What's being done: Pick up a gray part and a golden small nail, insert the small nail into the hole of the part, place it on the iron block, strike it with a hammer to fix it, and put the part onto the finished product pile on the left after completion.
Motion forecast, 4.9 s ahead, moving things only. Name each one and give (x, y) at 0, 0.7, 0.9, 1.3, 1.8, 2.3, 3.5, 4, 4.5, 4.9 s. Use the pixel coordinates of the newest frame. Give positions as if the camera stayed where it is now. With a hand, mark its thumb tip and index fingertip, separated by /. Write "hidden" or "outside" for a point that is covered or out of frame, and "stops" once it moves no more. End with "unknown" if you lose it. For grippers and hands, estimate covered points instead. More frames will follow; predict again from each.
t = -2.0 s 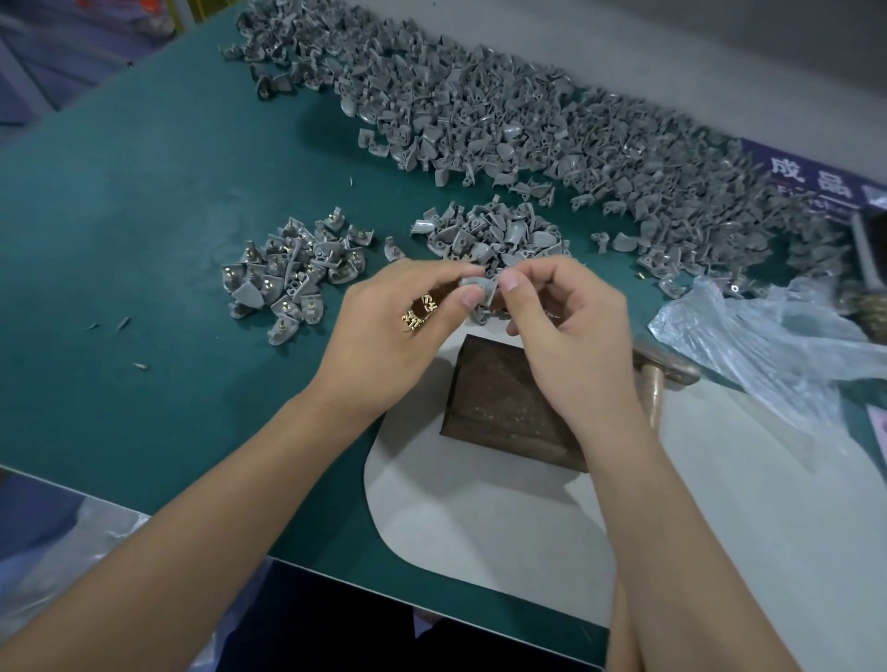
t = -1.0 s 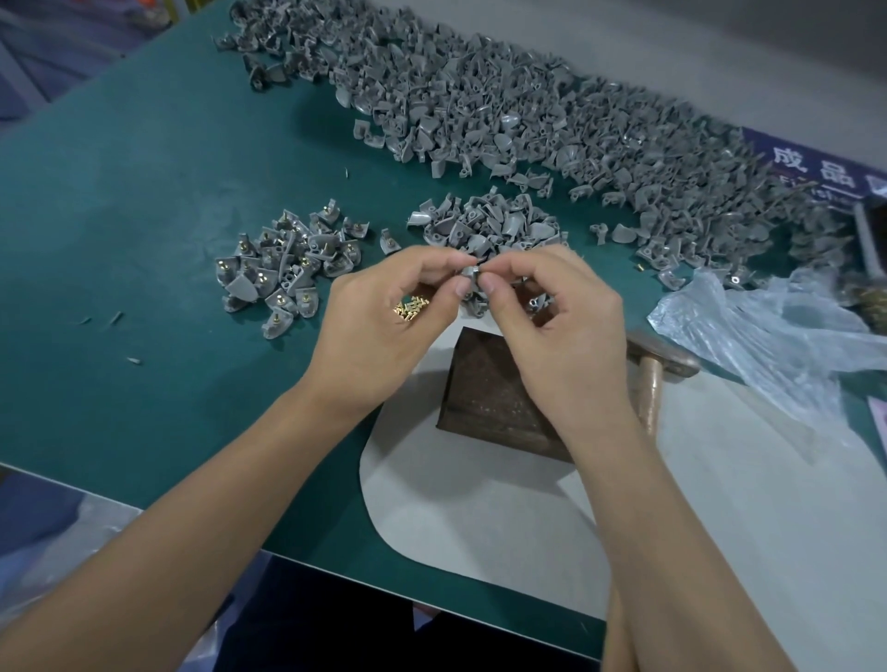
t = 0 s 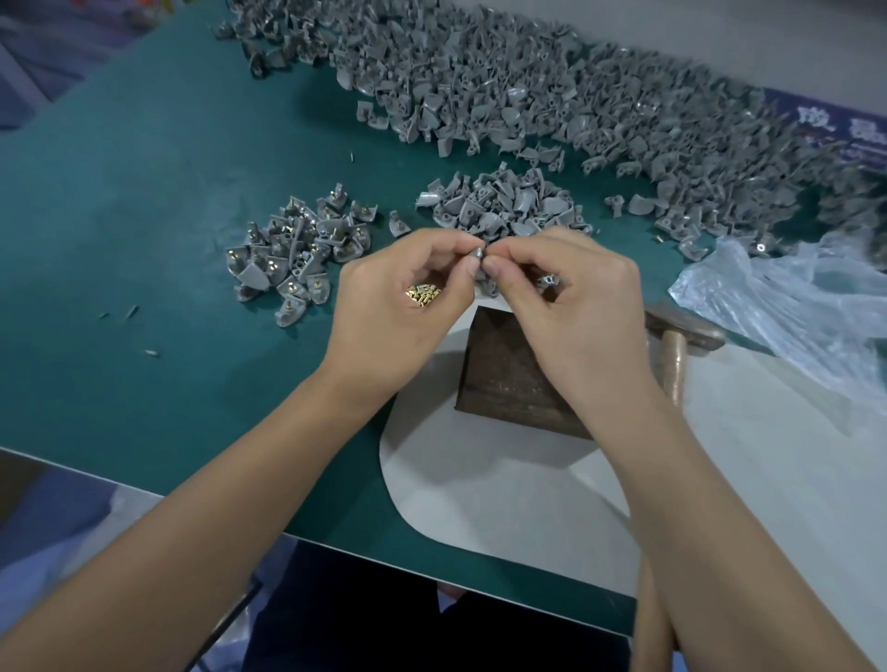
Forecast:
wooden-handled hammer: (672, 381) (675, 407) (703, 393) (726, 383) (661, 402) (642, 400) (630, 411) (641, 410) (657, 402) (638, 414)
gray plastic part: (478, 256) (537, 320) (552, 332) (553, 304) (549, 331) stops
small golden nail: (482, 251) (537, 316) (551, 330) (552, 301) (547, 328) (551, 329) hidden hidden (551, 328) hidden
left hand: (465, 259)/(473, 240) (523, 313)/(527, 311) (537, 328)/(544, 324) (539, 301)/(540, 299) (529, 325)/(532, 321) stops
right hand: (498, 259)/(490, 258) (650, 405)/(676, 422) (686, 397)/(668, 390) (704, 354)/(657, 340) (654, 370)/(576, 374) (633, 379)/(562, 385) (627, 382)/(563, 393) (640, 376)/(569, 392) (663, 363)/(613, 421) (631, 364)/(613, 430)

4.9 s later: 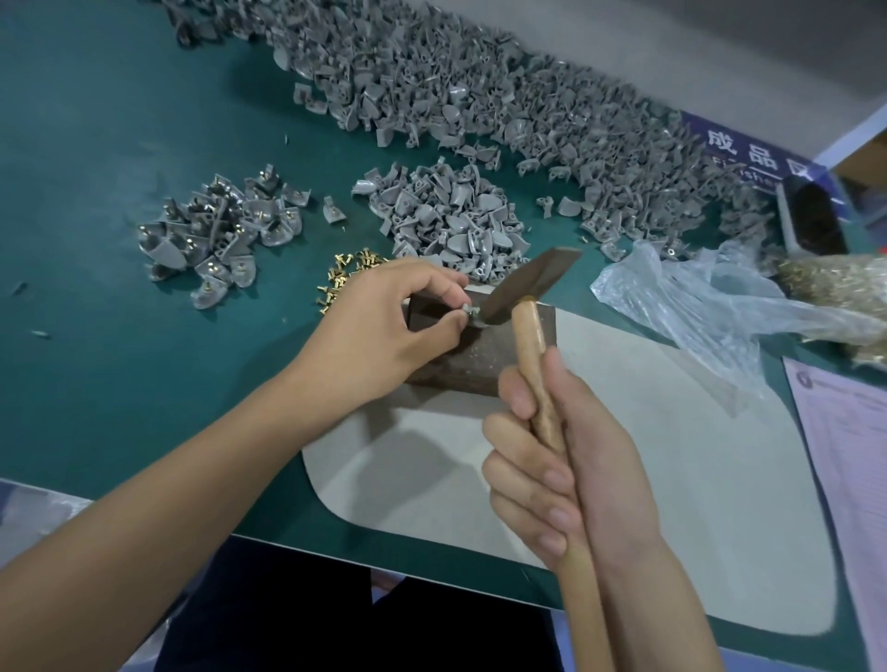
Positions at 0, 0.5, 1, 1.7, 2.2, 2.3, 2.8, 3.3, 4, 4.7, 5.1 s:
wooden-handled hammer: (541, 391) (541, 386) (540, 386) (541, 388) (538, 393) (556, 389) (556, 389) (565, 379) (543, 380) (550, 378) (542, 378)
right hand: (541, 347)/(522, 408) (545, 342)/(528, 410) (544, 343)/(527, 411) (546, 345)/(529, 407) (542, 349)/(527, 414) (552, 346)/(537, 412) (552, 348)/(531, 410) (560, 337)/(533, 397) (544, 340)/(517, 400) stops

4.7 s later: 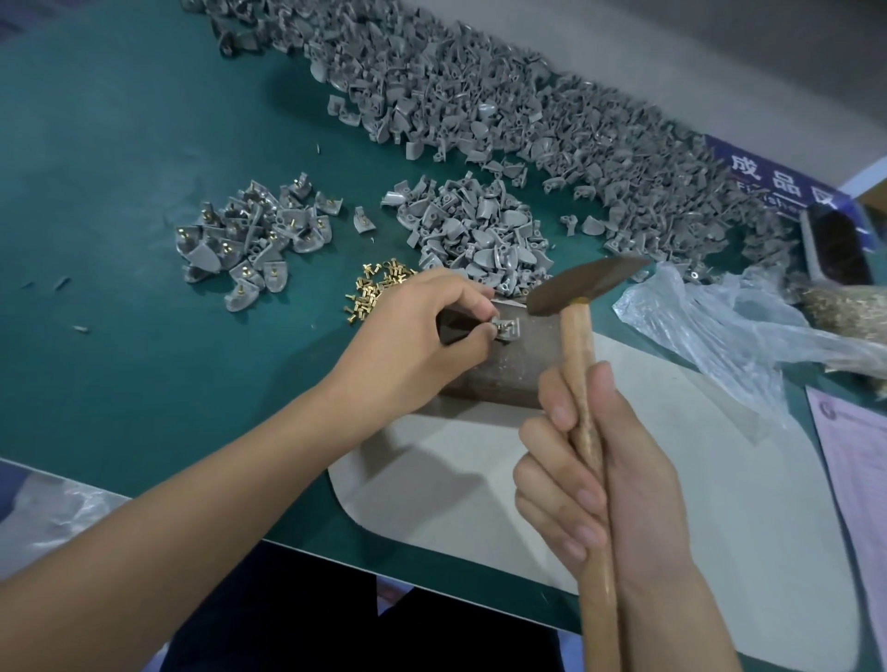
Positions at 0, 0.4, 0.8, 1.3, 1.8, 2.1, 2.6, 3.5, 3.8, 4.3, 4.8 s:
wooden-handled hammer: (582, 399) (574, 399) (583, 404) (566, 411) (572, 412) (558, 408) (557, 407) (624, 416) (602, 422) (599, 373) (599, 373)
gray plastic part: (506, 328) (505, 328) (506, 330) (504, 329) (506, 331) (506, 330) (500, 325) (502, 318) (503, 327) (386, 266) (314, 273)
left hand: (483, 330)/(489, 322) (485, 329)/(490, 322) (487, 327)/(491, 322) (487, 327)/(489, 323) (489, 328)/(491, 321) (489, 328)/(492, 320) (485, 325)/(490, 319) (482, 317)/(480, 315) (484, 318)/(488, 324) (366, 266)/(365, 264) (307, 287)/(292, 281)
right hand: (580, 358)/(553, 419) (576, 356)/(557, 419) (577, 365)/(545, 426) (559, 373)/(535, 431) (570, 376)/(542, 434) (565, 371)/(538, 428) (562, 370)/(541, 429) (631, 372)/(608, 411) (609, 348)/(614, 326) (433, 287)/(429, 270) (415, 268)/(407, 275)

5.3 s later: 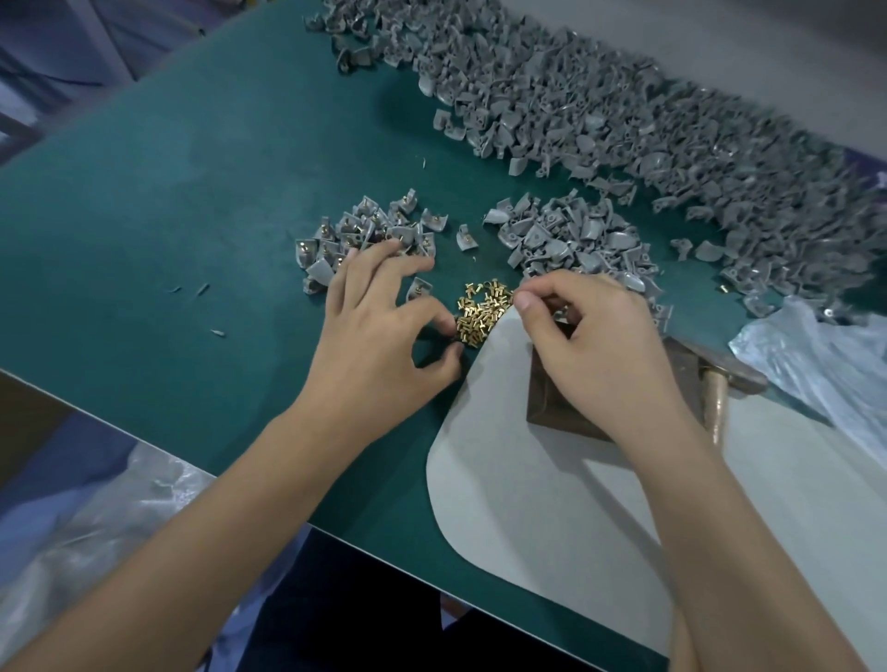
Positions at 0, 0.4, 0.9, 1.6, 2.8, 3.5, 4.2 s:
gray plastic part: hidden hidden hidden hidden (599, 278) (605, 309) (599, 318)
small golden nail: hidden (462, 315) (537, 280) hidden hidden hidden hidden
left hand: (450, 350)/(440, 338) (448, 318)/(442, 315) (531, 268)/(540, 279) (529, 310)/(548, 269) (590, 283)/(607, 266) (599, 326)/(609, 301) (608, 326)/(610, 309)
right hand: (528, 293)/(515, 298) (521, 300)/(510, 299) (541, 291)/(538, 276) (637, 259)/(632, 264) (655, 267)/(651, 283) (646, 332)/(642, 333) (651, 326)/(645, 337)

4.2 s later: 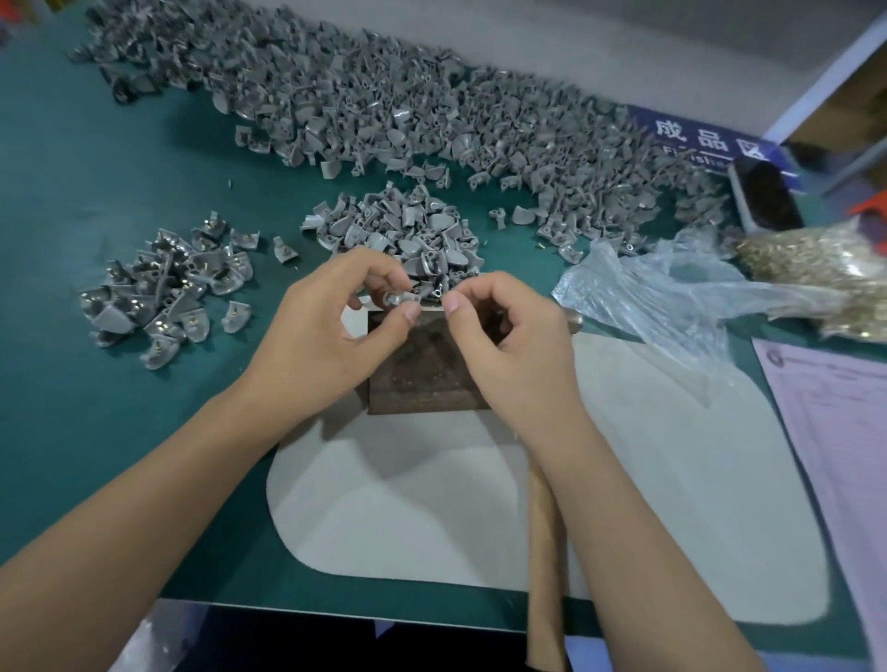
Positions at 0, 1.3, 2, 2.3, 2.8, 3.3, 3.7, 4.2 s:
gray plastic part: (401, 299) (415, 290) (421, 303) stops
left hand: (412, 305)/(407, 289) (412, 300)/(407, 282) (414, 306)/(422, 288) stops
right hand: (452, 295)/(449, 307) (448, 304)/(444, 305) (446, 311)/(439, 305) stops

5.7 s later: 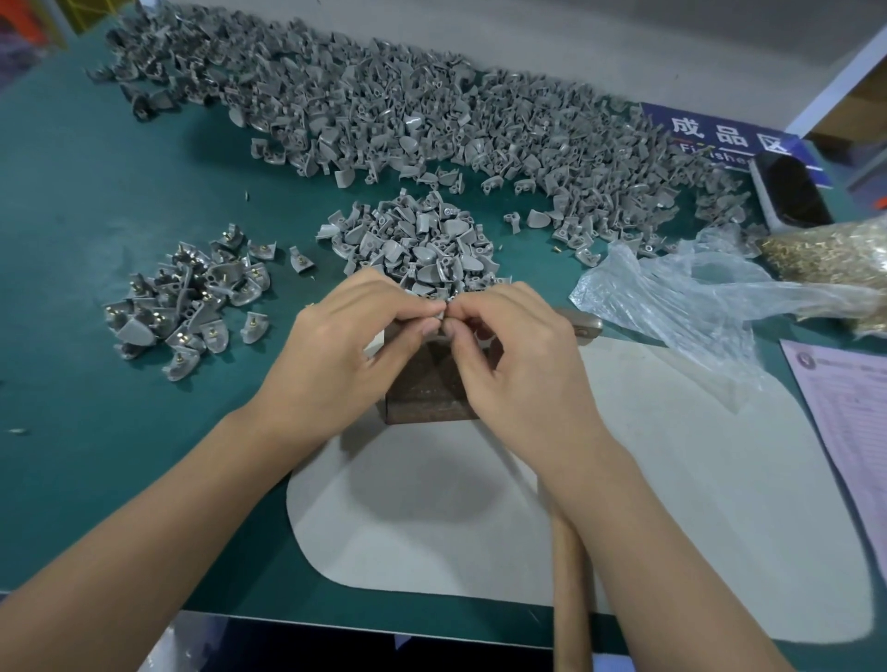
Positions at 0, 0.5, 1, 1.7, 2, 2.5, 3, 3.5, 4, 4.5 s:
wooden-handled hammer: (563, 394) (563, 394) (578, 400) (551, 412) (493, 413) (507, 405) (509, 403) (514, 400) (504, 404) (501, 408)
gray plastic part: (438, 324) (452, 304) (441, 320) (441, 338) (439, 339) (440, 335) stops
left hand: (424, 317)/(425, 299) (435, 319)/(438, 298) (429, 319)/(433, 310) (427, 337)/(426, 330) stops
right hand: (458, 325)/(456, 328) (480, 314)/(478, 308) (569, 429)/(572, 446) (572, 414)/(500, 395) (518, 432)/(461, 400) (526, 435)/(470, 395) (522, 429)/(469, 387) (525, 427)/(475, 388) (522, 433)/(466, 394) (515, 434)/(465, 395)

